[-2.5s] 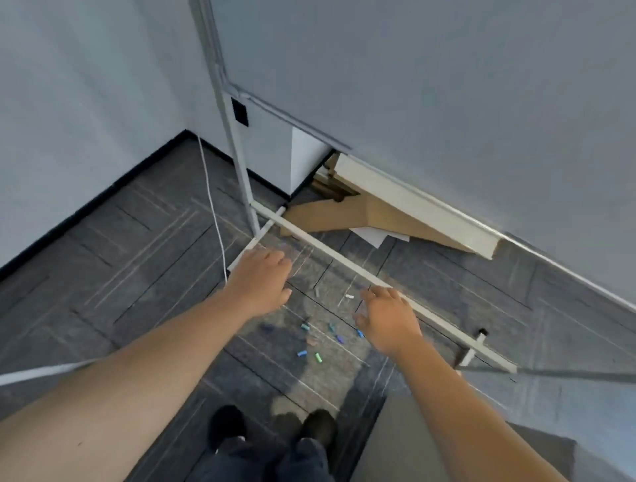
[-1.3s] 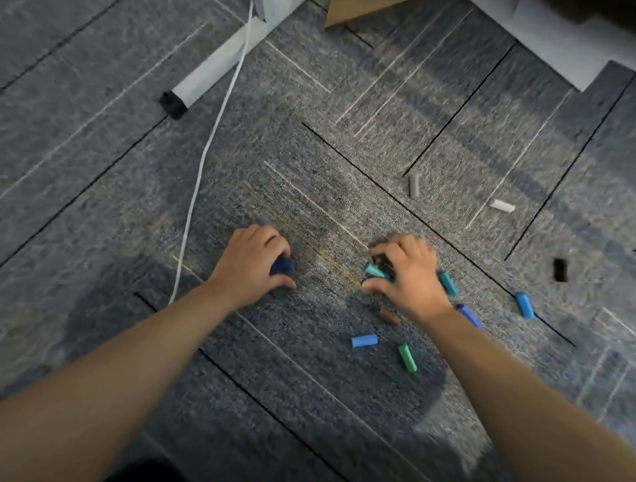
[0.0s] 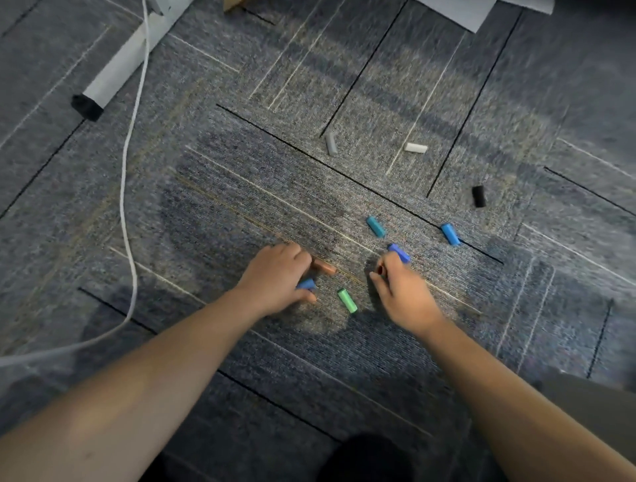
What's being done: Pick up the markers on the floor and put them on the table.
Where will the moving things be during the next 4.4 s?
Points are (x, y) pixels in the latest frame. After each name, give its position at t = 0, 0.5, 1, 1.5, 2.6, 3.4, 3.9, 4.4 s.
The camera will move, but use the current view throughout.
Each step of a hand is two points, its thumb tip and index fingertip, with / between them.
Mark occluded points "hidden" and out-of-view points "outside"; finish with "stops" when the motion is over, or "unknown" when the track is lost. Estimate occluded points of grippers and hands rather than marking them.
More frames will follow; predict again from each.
light blue cap: (306, 284) (307, 263) (325, 258) (350, 227) (362, 197) (340, 192) (327, 138) (337, 145)
light brown cap: (324, 266) (324, 266) (331, 256) hidden hidden hidden hidden hidden
bright green cap: (347, 300) (346, 296) (407, 278) hidden hidden hidden hidden hidden
royal blue cap: (399, 253) (399, 253) (399, 253) (397, 251) (428, 223) (401, 208) hidden hidden
dark teal cap: (376, 227) (376, 227) (376, 227) (376, 227) (363, 195) (345, 191) hidden hidden
azure blue cap: (450, 235) (450, 235) (450, 235) (450, 235) (433, 221) (406, 206) (433, 145) (419, 161)
off-white cap: (415, 148) (415, 148) (415, 148) (415, 148) (415, 148) (415, 148) (415, 148) (408, 161)
left hand: (324, 289)/(310, 260) (319, 262)/(309, 247) (336, 260)/(326, 251) (363, 238)/(357, 213) (363, 200)/(348, 201) (343, 196)/(332, 192) (348, 146)/(321, 141) (343, 150)/(334, 148)
right hand: (370, 269)/(375, 271) (333, 303)/(357, 290) (397, 277)/(396, 276) (386, 255)/(403, 246) (418, 223)/(429, 220) (392, 213)/(395, 207) (422, 144)/(428, 125) (407, 162)/(418, 154)

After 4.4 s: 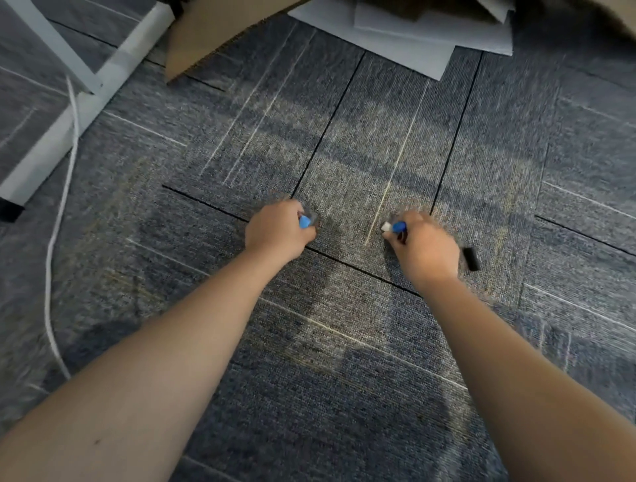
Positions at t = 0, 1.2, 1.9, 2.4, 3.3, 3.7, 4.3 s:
light blue cap: (304, 222) (294, 239) hidden hidden hidden hidden hidden
azure blue cap: (399, 227) (384, 220) hidden hidden hidden hidden hidden
off-white cap: (387, 227) (372, 224) hidden hidden hidden hidden hidden
black cap: (471, 258) (363, 215) hidden hidden hidden hidden hidden
left hand: (312, 222)/(302, 220) (322, 234)/(307, 224) unknown
right hand: (386, 228)/(397, 216) (366, 226)/(375, 216) unknown

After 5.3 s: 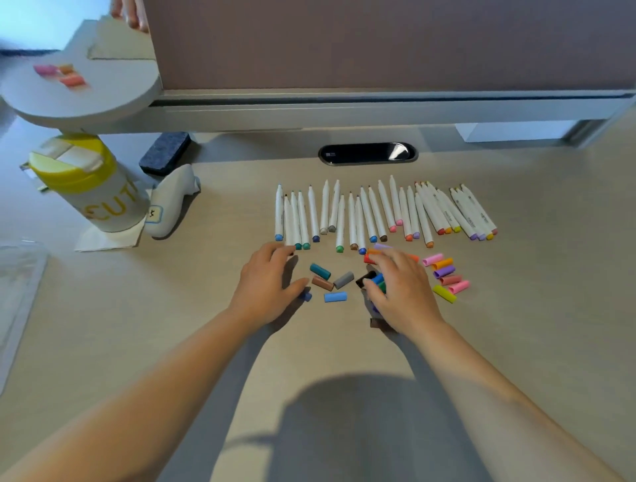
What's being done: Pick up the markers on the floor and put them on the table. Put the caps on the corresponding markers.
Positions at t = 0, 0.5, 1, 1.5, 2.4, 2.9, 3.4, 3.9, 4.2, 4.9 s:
light blue cap: (335, 297) (335, 297) (335, 296) (322, 273) (342, 251) (338, 240) (318, 249) (284, 238) (252, 240) (254, 255)
white marker with light blue end: (278, 213) (279, 202) (262, 234) (259, 267) (340, 337) (338, 316) (322, 312) (285, 291) (251, 284) (250, 317)
left hand: (305, 273)/(293, 241) (278, 220)/(265, 219) (250, 251)/(243, 256) (257, 286)/(264, 281) (308, 328)/(318, 333) (305, 312)/(305, 305) (293, 289)/(295, 299) (260, 265)/(261, 278) (227, 260)/(226, 269) (231, 277)/(210, 270)
right hand: (362, 273)/(363, 247) (349, 228)/(341, 217) (333, 299)/(336, 299) (312, 272)/(302, 260) (352, 253)/(352, 244) (347, 240)/(350, 233) (319, 248)/(329, 247) (300, 230)/(291, 209) (282, 248)/(276, 233) (292, 234)/(285, 208)

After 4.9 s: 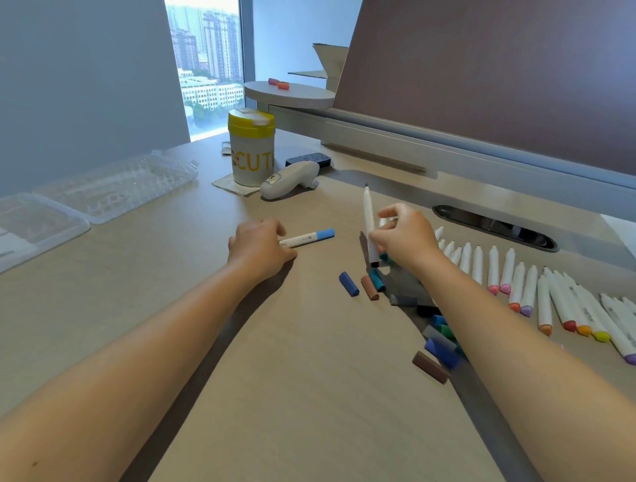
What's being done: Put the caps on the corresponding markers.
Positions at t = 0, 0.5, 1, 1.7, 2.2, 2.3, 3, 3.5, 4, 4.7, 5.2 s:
black cap: (428, 311) (428, 311) (430, 312) (383, 270) (362, 271) (368, 274) (339, 234) (335, 228) (321, 240) stops
white marker with black end: (370, 226) (492, 282) (526, 304) (443, 286) (413, 296) (416, 296) (369, 285) (323, 237) (310, 244) (279, 261) (279, 261)
white marker with dark teal end: (381, 236) (381, 236) (381, 236) (381, 236) (381, 236) (381, 236) (381, 236) (381, 236) (354, 235) (456, 243) (461, 256)
left hand: (295, 243)/(283, 230) (415, 290)/(415, 273) (427, 295)/(422, 285) (378, 251)/(377, 249) (355, 246)/(352, 254) (359, 248)/(357, 255) (353, 247)/(335, 216) (325, 231)/(322, 226) (319, 239)/(316, 227) (395, 281)/(375, 261) (383, 283)/(367, 261)
right hand: (370, 228)/(376, 206) (489, 258)/(472, 266) (500, 283)/(502, 287) (441, 283)/(430, 264) (402, 288)/(401, 275) (399, 285)/(399, 273) (392, 262)/(382, 256) (378, 241)/(378, 224) (367, 240)/(370, 234) (449, 233)/(448, 242) (449, 244)/(453, 254)

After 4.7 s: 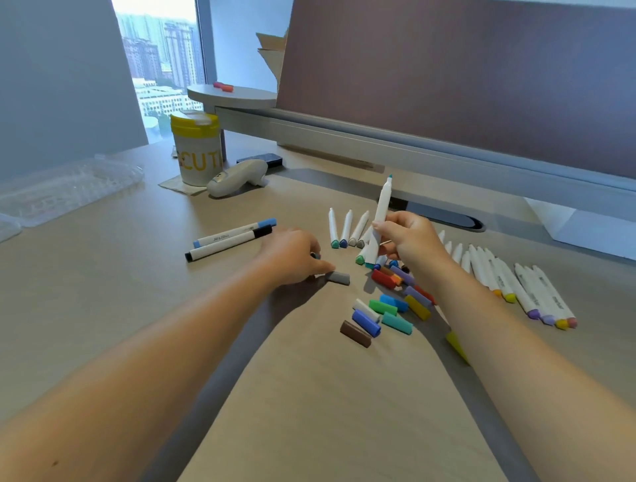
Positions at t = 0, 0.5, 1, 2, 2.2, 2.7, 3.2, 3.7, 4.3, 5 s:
mint green cap: (396, 323) (396, 323) (396, 323) (396, 323) (396, 323) (396, 323) (396, 323) (396, 323) (382, 278) (300, 260)
dark teal cap: (315, 256) (315, 260) (293, 220) (291, 212) (282, 207) (278, 226) (277, 234) stops
white marker with dark teal end: (379, 222) (381, 233) (351, 235) (319, 235) (282, 259) (267, 233) (247, 241) (227, 250) stops
white marker with mint green end: (333, 228) (333, 228) (333, 228) (333, 228) (333, 228) (333, 228) (340, 211) (439, 273) (437, 269) (344, 279)
left hand: (333, 263)/(317, 247) (322, 266)/(310, 249) (308, 222)/(294, 216) (314, 217)/(290, 200) (287, 220)/(281, 193) (269, 227)/(269, 223) (284, 233)/(282, 223) (397, 314)/(398, 296) (383, 280)/(384, 266) (296, 237)/(297, 245)
right hand: (373, 214)/(372, 222) (375, 224)/(377, 232) (355, 241)/(362, 237) (319, 231)/(320, 236) (343, 222)/(336, 216) (318, 232)/(324, 229) (344, 223)/(348, 200) (433, 255)/(426, 264) (433, 274)/(440, 267) (351, 281)/(356, 275)

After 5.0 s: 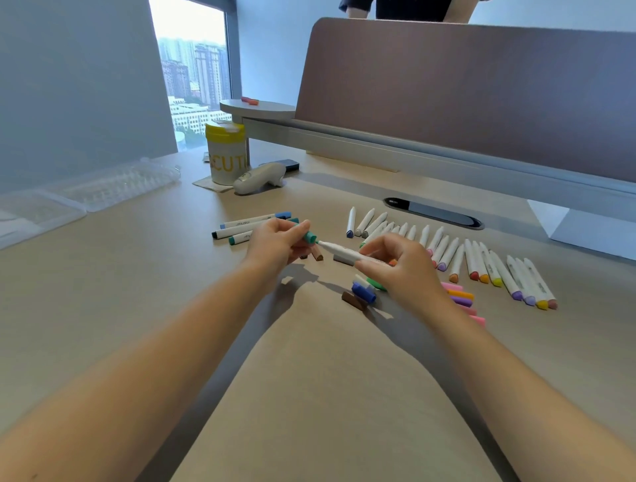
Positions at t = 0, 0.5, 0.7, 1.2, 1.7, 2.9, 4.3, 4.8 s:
navy blue cap: (300, 250) (300, 250) (300, 250) (300, 250) (300, 250) (305, 234) (307, 231) (293, 205)
mint green cap: (310, 238) (318, 239) (315, 238) (298, 212) (301, 217) (299, 226) stops
white marker with mint green end: (346, 252) (341, 249) (338, 248) (308, 257) (290, 222) (244, 237) stops
white marker with navy blue end: (351, 223) (351, 223) (351, 223) (351, 223) (351, 223) (343, 223) (336, 236) (323, 242)
left hand: (307, 219)/(308, 225) (319, 220)/(309, 228) (315, 219)/(306, 226) (306, 224)/(295, 199) (293, 217)/(291, 217) (306, 239)/(307, 219) (310, 228)/(312, 224) (305, 208)/(298, 201)
right hand: (352, 254)/(355, 250) (342, 246)/(347, 249) (339, 245)/(344, 248) (345, 230)/(339, 227) (338, 224)/(343, 213) (347, 229)/(347, 223) (339, 230)/(341, 226) (352, 223)/(353, 218)

